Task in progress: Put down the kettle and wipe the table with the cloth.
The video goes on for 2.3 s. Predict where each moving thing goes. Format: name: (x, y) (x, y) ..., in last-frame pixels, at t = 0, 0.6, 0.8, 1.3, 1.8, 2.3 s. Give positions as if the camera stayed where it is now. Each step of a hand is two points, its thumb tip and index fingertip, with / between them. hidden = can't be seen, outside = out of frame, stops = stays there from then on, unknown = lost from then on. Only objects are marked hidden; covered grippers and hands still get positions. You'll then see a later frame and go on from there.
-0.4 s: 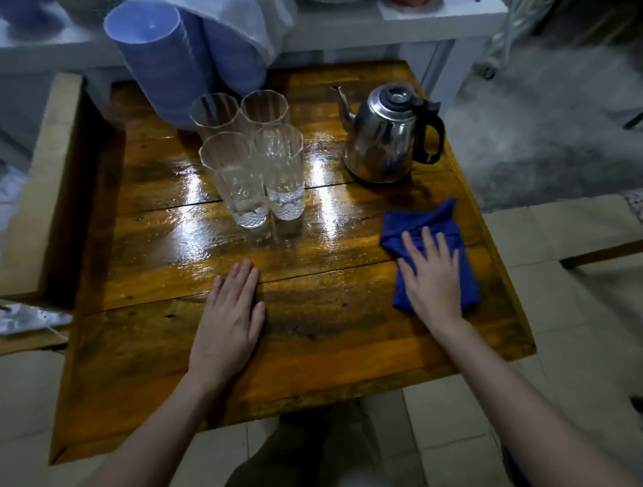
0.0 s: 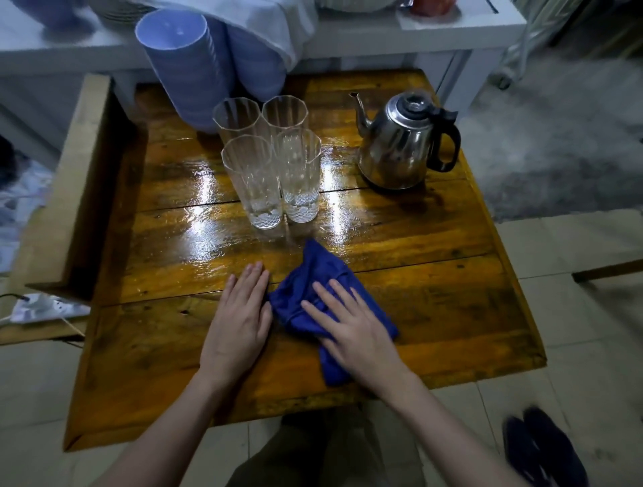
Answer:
blue cloth: (330, 306) (332, 297) (375, 305) (343, 278) (428, 290) (452, 286)
left hand: (269, 301)/(266, 269) (271, 302)/(267, 269) (272, 301)/(267, 270) (274, 303)/(267, 270) (272, 303)/(266, 271) (243, 282)/(239, 263)
right hand: (322, 338)/(307, 299) (318, 328)/(302, 294) (388, 333)/(363, 307) (327, 306)/(319, 277) (423, 315)/(423, 280) (405, 271)/(413, 232)

